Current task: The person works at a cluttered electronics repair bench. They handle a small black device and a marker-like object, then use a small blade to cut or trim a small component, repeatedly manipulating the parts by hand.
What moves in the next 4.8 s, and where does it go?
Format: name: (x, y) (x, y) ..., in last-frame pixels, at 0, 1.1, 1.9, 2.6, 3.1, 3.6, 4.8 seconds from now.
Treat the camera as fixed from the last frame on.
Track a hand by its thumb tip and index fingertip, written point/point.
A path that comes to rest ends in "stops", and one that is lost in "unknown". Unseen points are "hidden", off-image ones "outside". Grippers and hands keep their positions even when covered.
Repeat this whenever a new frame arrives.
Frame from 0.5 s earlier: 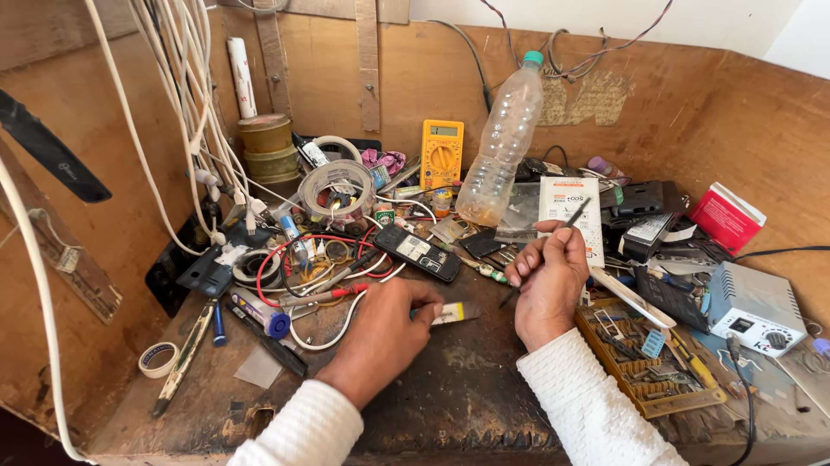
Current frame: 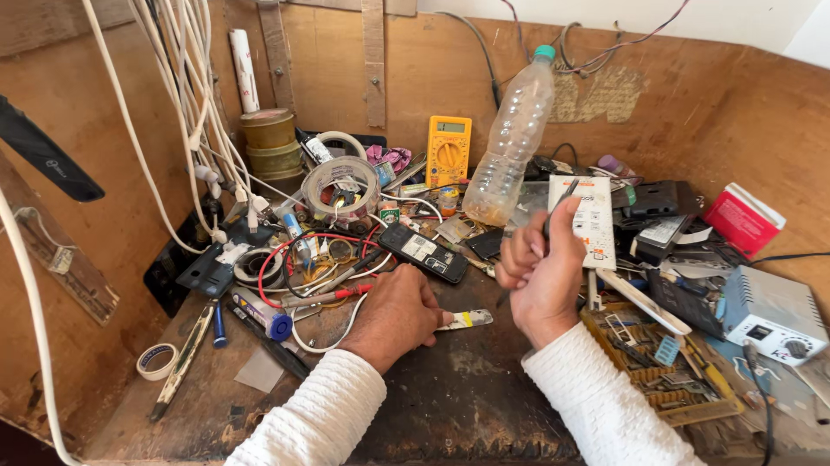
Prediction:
thin black stick tool: (538, 242) (514, 249) (517, 251) (510, 259) (545, 199) (517, 247) (523, 246)
left hand: (450, 320)/(431, 324) (443, 318)/(430, 323) (455, 314)/(440, 319) (442, 296)/(447, 291) (452, 309)/(438, 313) stops
right hand: (578, 205)/(542, 253) (542, 202)/(525, 256) (531, 200)/(514, 255) (545, 194)/(520, 243) (570, 180)/(537, 235) (550, 185)/(528, 241) (538, 214)/(516, 268)

